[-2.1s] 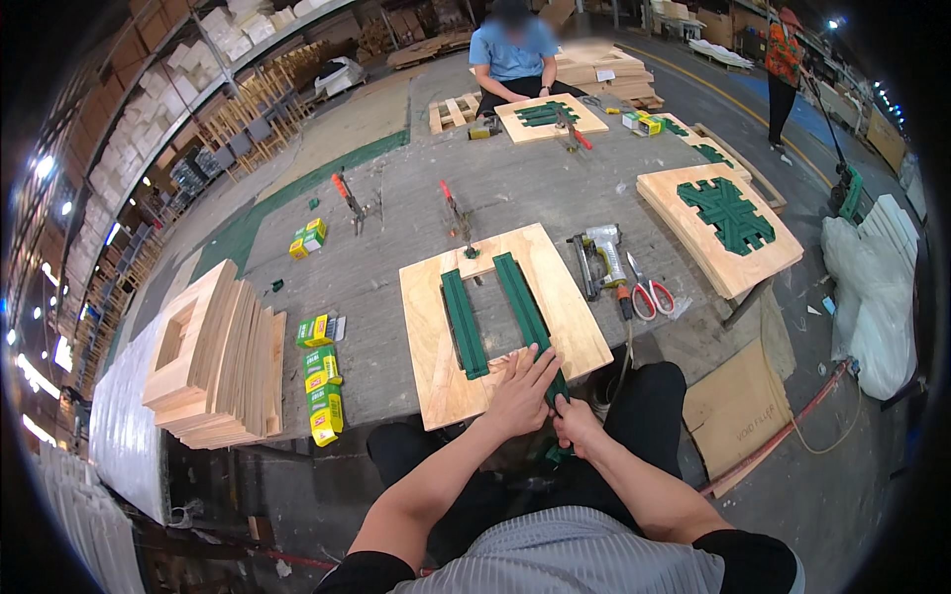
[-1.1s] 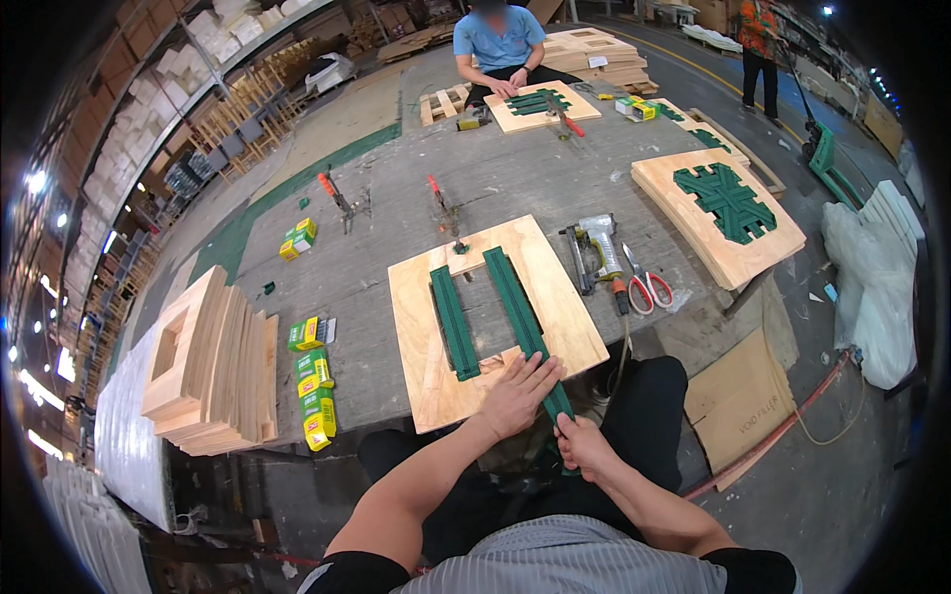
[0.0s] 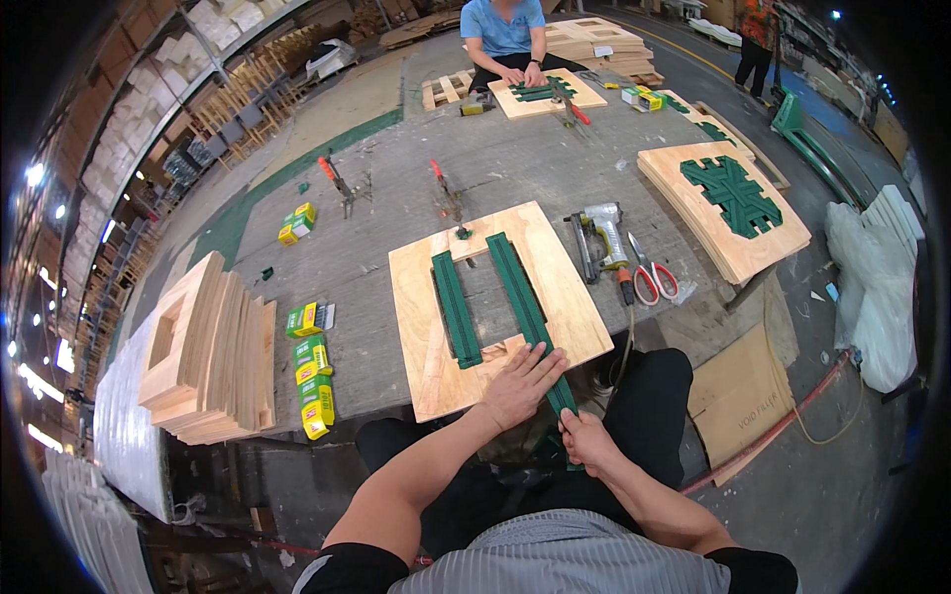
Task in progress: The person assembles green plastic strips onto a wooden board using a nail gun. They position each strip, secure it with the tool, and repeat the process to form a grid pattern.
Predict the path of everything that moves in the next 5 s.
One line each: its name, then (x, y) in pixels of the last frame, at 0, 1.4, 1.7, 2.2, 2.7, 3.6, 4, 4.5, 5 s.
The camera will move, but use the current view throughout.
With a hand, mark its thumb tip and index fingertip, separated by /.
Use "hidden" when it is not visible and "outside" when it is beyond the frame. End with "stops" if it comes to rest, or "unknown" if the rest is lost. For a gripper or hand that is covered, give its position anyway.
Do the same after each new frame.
silver pneumatic nail gun: (602, 238) (602, 238) (602, 238) (621, 238) (600, 301) (576, 349) (575, 353) (561, 358) (575, 355)
long green webbing strip: (539, 342) (547, 334) (548, 330) (556, 324) (544, 317) (555, 321) (555, 321) (563, 321) (549, 321)
left hand: (538, 391)/(566, 359) (569, 387)/(567, 383) (567, 385)/(565, 381) (575, 387)/(575, 382) (535, 357)/(552, 356) (531, 356)/(539, 345) (531, 357)/(539, 345) (542, 365)/(539, 351) (577, 381)/(580, 376)
right hand: (564, 410)/(562, 430) (561, 406)/(567, 409) (603, 361)/(607, 367) (619, 241)/(633, 239) (594, 286)/(606, 284) (560, 356)/(568, 349) (561, 363)/(568, 355) (544, 364)/(554, 359) (561, 355)/(568, 347)

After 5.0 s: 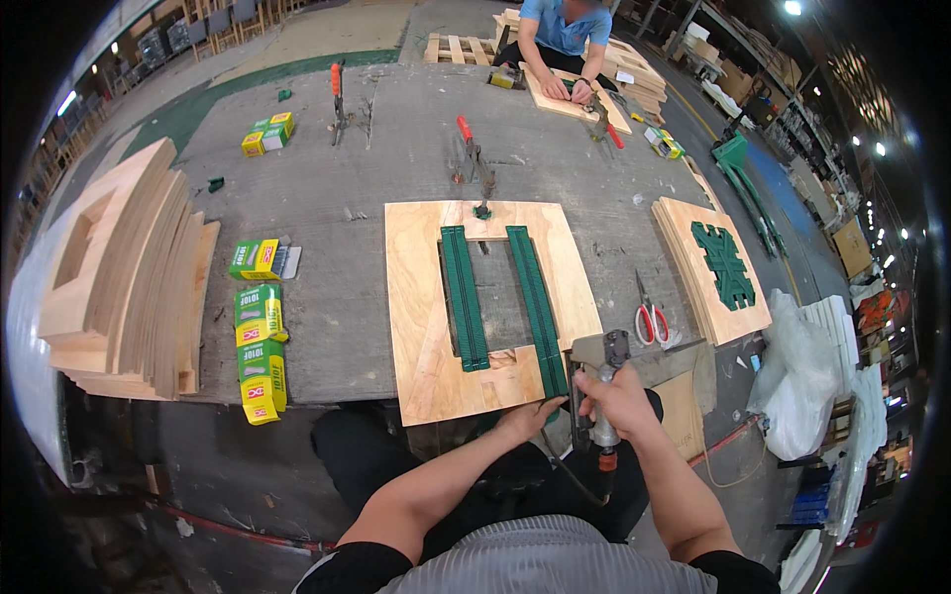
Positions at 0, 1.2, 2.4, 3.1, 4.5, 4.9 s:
silver pneumatic nail gun: (597, 383) (589, 376) (575, 379) (597, 296) (607, 294) (607, 294)
red-handled scissors: (649, 315) (649, 315) (649, 315) (649, 315) (603, 365) (597, 366)
long green webbing strip: (541, 330) (528, 344) (527, 345) (538, 339) (527, 350) (522, 349)
left hand: (560, 398)/(558, 392) (539, 307)/(548, 325) (539, 308)/(547, 324) (544, 370)/(533, 368) (533, 314)/(537, 330) (528, 315)/(532, 331)
right hand: (578, 379)/(580, 370) (566, 372)/(573, 367) (554, 374)/(555, 363) (595, 267)/(596, 286) (595, 383)/(595, 351) (588, 375)/(584, 352)

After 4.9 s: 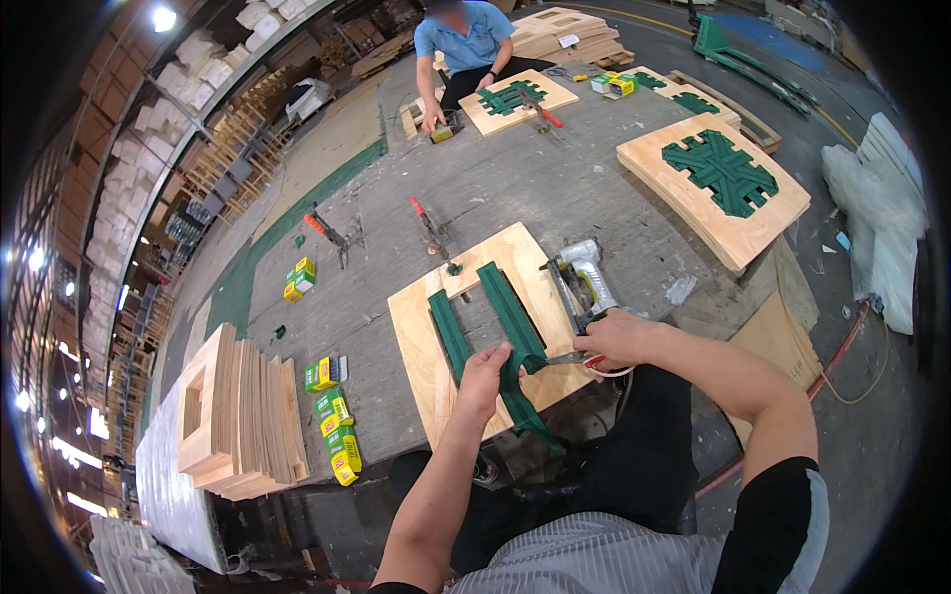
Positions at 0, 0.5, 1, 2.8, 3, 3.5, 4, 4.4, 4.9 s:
red-handled scissors: (585, 361) (577, 368) (597, 327) (657, 275) stops
long green webbing strip: (513, 371) (511, 376) (480, 389) (512, 437) (513, 436) (512, 436) (513, 431) stops
left hand: (504, 341)/(518, 352) (505, 345)/(516, 355) (467, 366)/(480, 370) (503, 425)/(505, 426) (507, 427)/(506, 423) (508, 426)/(499, 419) (507, 426)/(499, 420) (506, 424)/(498, 421) (504, 414)/(501, 408)
right hand: (596, 369)/(586, 348) (585, 378)/(574, 356) (593, 327)/(596, 305) (521, 424)/(517, 416) (524, 421)/(520, 414) (524, 416)/(519, 411) (522, 415)/(520, 408) (520, 416)/(518, 409) (514, 407)/(512, 401)

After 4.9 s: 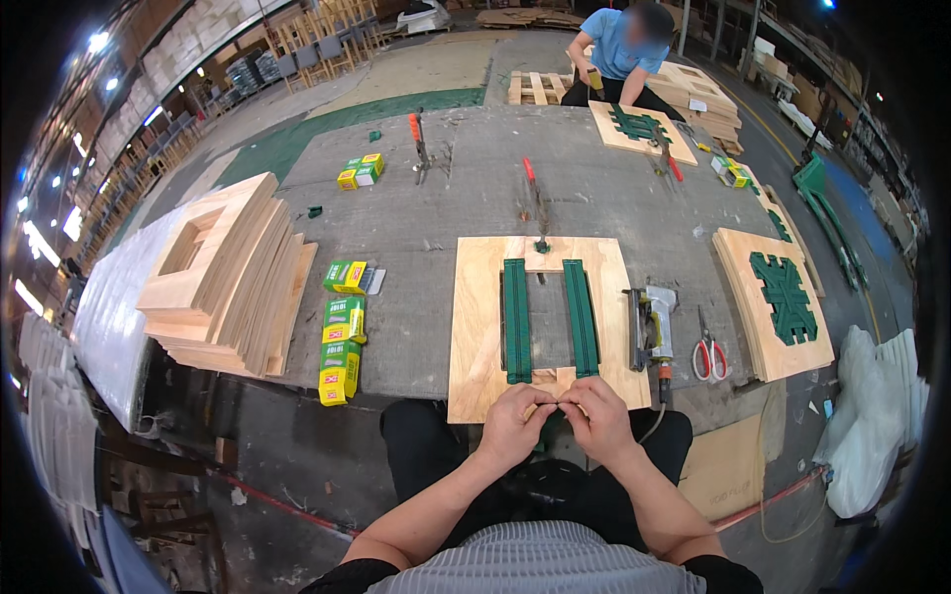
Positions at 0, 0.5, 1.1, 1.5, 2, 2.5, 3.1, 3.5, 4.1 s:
silver pneumatic nail gun: (655, 325) (655, 325) (655, 325) (655, 325) (655, 325) (655, 325) (659, 328) (625, 288) (571, 281)
long green webbing strip: (551, 420) (551, 372) (556, 362) (550, 360) (547, 355) (548, 357) (552, 357) stops
left hand: (549, 406)/(548, 399) (555, 443)/(563, 441) (562, 461)/(569, 455) (547, 480)/(548, 469) (548, 292)/(545, 266) stops
right hand: (567, 405)/(570, 399) (564, 295)/(565, 293) (551, 264)/(552, 262) (544, 265)/(551, 262) (540, 266)/(547, 263) (670, 293)/(675, 299) (655, 325)/(660, 326) (613, 263)/(620, 270) (552, 261)/(558, 262)

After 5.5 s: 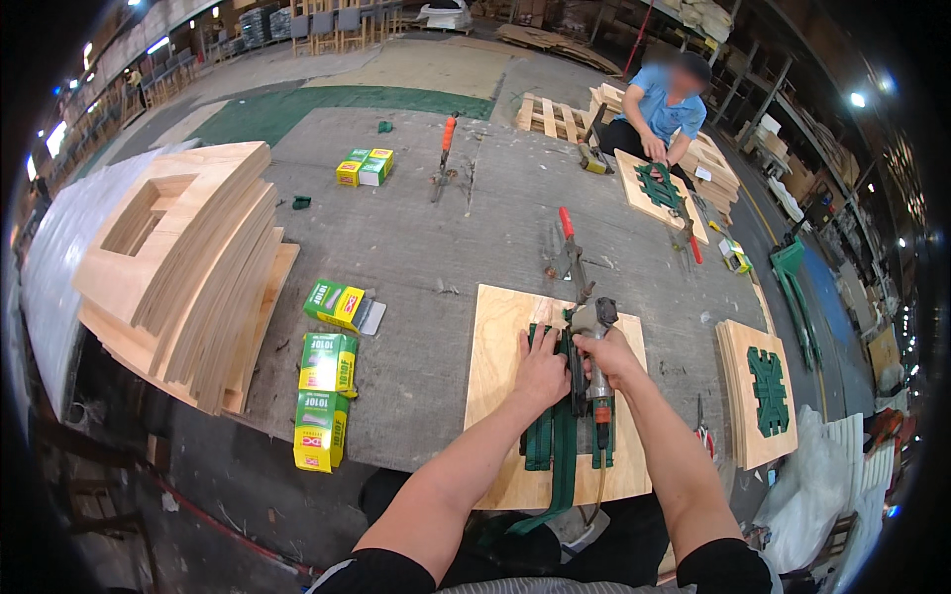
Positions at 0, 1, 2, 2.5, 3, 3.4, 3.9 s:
silver pneumatic nail gun: (594, 361) (603, 361) (670, 394) stops
long green webbing strip: (565, 434) (562, 430) (544, 434) (544, 434) (554, 443) (551, 430) (555, 424)
left hand: (570, 369)/(563, 359) (563, 370)/(559, 362) (542, 351)/(550, 341) (523, 521)/(515, 511) (564, 527)/(565, 534) (544, 554)/(530, 551) (541, 503)/(581, 470)
right hand: (574, 336)/(578, 339) (582, 342)/(587, 339) (664, 378)/(665, 385) (674, 438)/(675, 431) (586, 468)/(562, 476) (565, 461)/(549, 473) (557, 489)/(544, 501)

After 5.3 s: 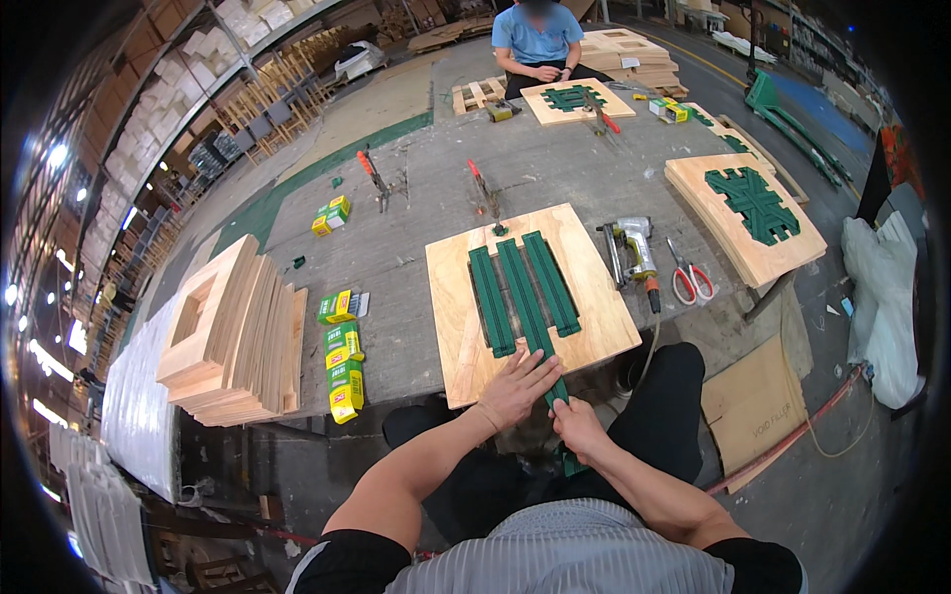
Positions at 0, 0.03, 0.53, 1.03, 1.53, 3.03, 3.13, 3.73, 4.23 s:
silver pneumatic nail gun: (632, 249) (632, 249) (632, 249) (632, 249) (632, 249) (637, 251) (637, 249) (575, 342) (565, 354)
long green webbing strip: (535, 334) (535, 335) (534, 334) (536, 336) (539, 331) (550, 329) (549, 329) (555, 322) (551, 317)
left hand: (533, 396)/(561, 365) (533, 397)/(560, 365) (532, 397)/(560, 367) (532, 401)/(561, 373) (549, 412)/(545, 408) (562, 389)/(556, 367) (561, 388)/(555, 366) (562, 380)/(559, 363) (559, 380)/(555, 361)
right hand: (556, 400)/(551, 417) (556, 400)/(551, 417) (555, 403)/(552, 421) (556, 406)/(553, 423) (553, 397)/(556, 413) (639, 251)/(646, 249) (633, 246)/(641, 242) (568, 337)/(574, 331) (556, 354)/(561, 349)

